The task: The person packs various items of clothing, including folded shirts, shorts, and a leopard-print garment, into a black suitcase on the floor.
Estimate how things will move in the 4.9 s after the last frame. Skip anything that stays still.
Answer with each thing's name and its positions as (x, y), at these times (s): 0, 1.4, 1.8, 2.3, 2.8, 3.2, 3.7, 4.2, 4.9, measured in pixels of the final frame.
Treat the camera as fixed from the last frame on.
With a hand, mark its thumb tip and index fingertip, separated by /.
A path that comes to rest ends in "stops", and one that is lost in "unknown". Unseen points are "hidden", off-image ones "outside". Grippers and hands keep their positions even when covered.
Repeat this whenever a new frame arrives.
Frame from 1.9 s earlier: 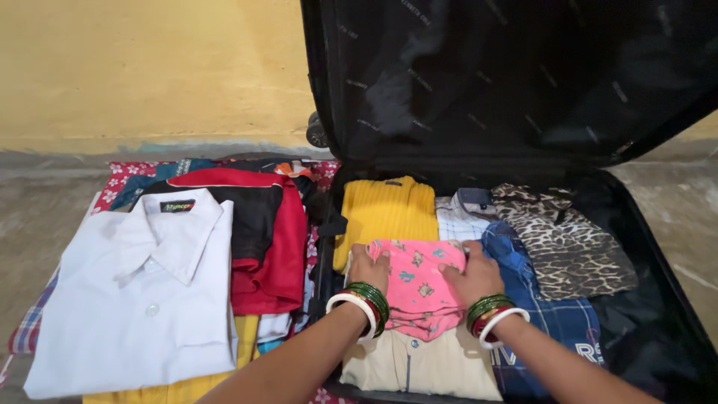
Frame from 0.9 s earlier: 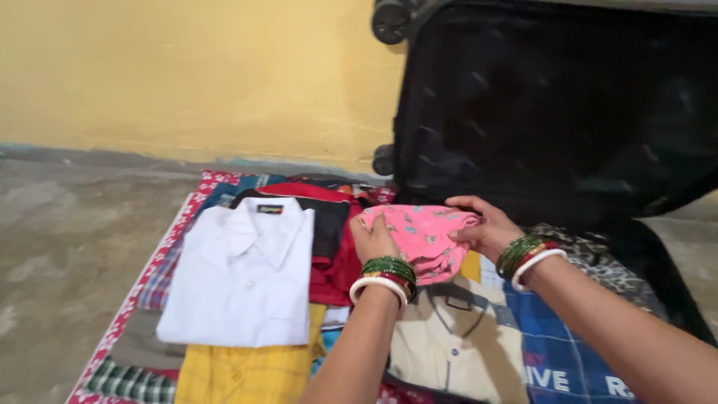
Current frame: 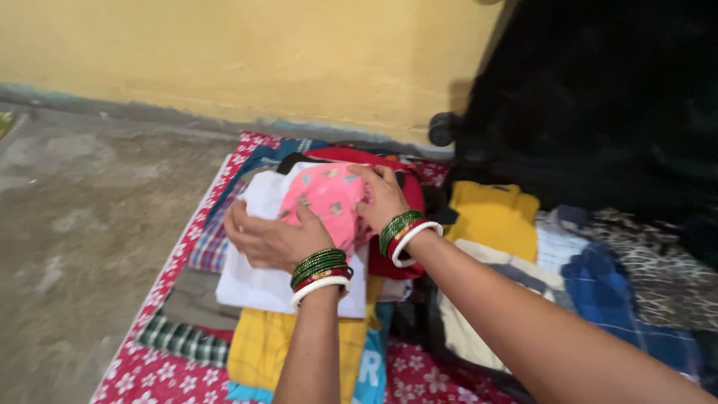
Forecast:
pink printed shorts: (329, 204) (259, 218) stops
leopard-print garment: (656, 267) (637, 257) (636, 240) (698, 264) (634, 287) (544, 312) (541, 308) outside (556, 312)
left hand: (293, 214)/(243, 209) (599, 284)/(581, 272) (590, 269)/(588, 269) (533, 241)/(557, 258) (489, 235)/(527, 236) (466, 264)/(484, 271) (464, 262)/(459, 276) (542, 272)/(540, 280) (499, 267)/(475, 265)
right hand: (356, 206)/(352, 166) (603, 306)/(632, 266) (669, 262)/(661, 248) outside/(695, 214) (705, 254)/(653, 229) (606, 306)/(608, 287) (592, 296)/(604, 278) outside (557, 302)/(563, 273)

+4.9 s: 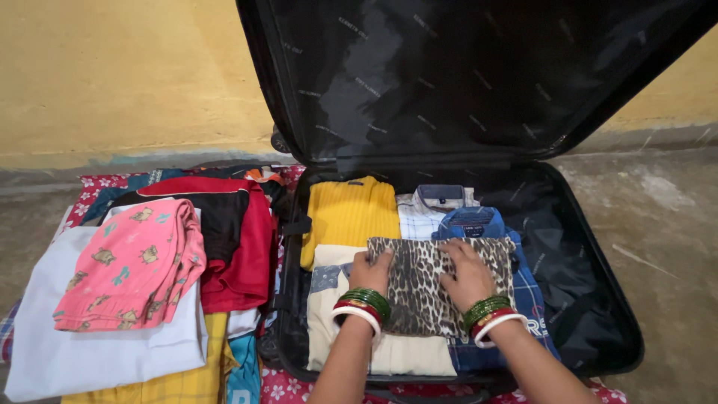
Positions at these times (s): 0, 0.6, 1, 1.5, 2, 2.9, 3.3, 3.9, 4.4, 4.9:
leopard-print garment: (435, 285) (446, 280) (430, 278) (447, 255) (443, 257) (423, 256) (388, 259) (396, 262) (404, 250) (371, 245)
left hand: (388, 252)/(371, 255) (389, 269)/(366, 259) (368, 244)/(357, 237) (397, 282)/(387, 282) (342, 203)/(328, 193) (388, 241)/(387, 238) (339, 234)/(356, 236) (366, 246)/(364, 241) (383, 221)/(368, 220) (328, 214)/(364, 202)
right hand: (442, 273)/(443, 243) (404, 288)/(409, 261) (462, 249)/(455, 227) (473, 202)/(467, 183) (515, 211)/(514, 209) (461, 241)/(449, 194) (391, 263)/(387, 235) (418, 271)/(428, 275) (422, 237)/(421, 219) (380, 218)/(372, 204)

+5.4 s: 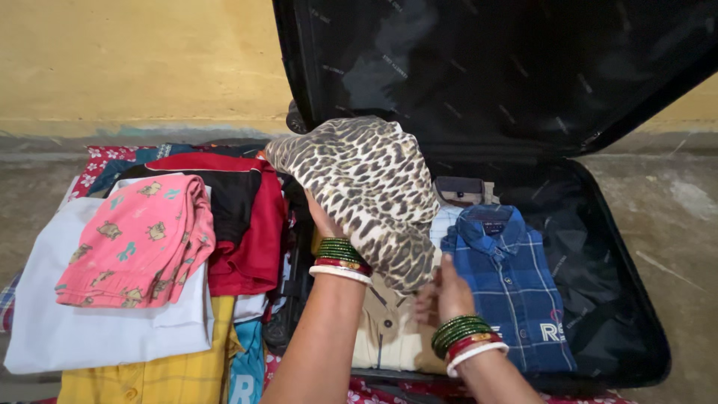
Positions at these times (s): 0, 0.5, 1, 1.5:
leopard-print garment: (365, 196) (398, 200) (432, 224) (357, 211)
left hand: (308, 177)/(349, 154) (313, 180)/(357, 153) (334, 176)/(367, 175) (297, 185)/(292, 151)
right hand: (449, 259)/(426, 282) (456, 209)/(444, 194) (476, 201)/(472, 193) (392, 176)/(387, 169)

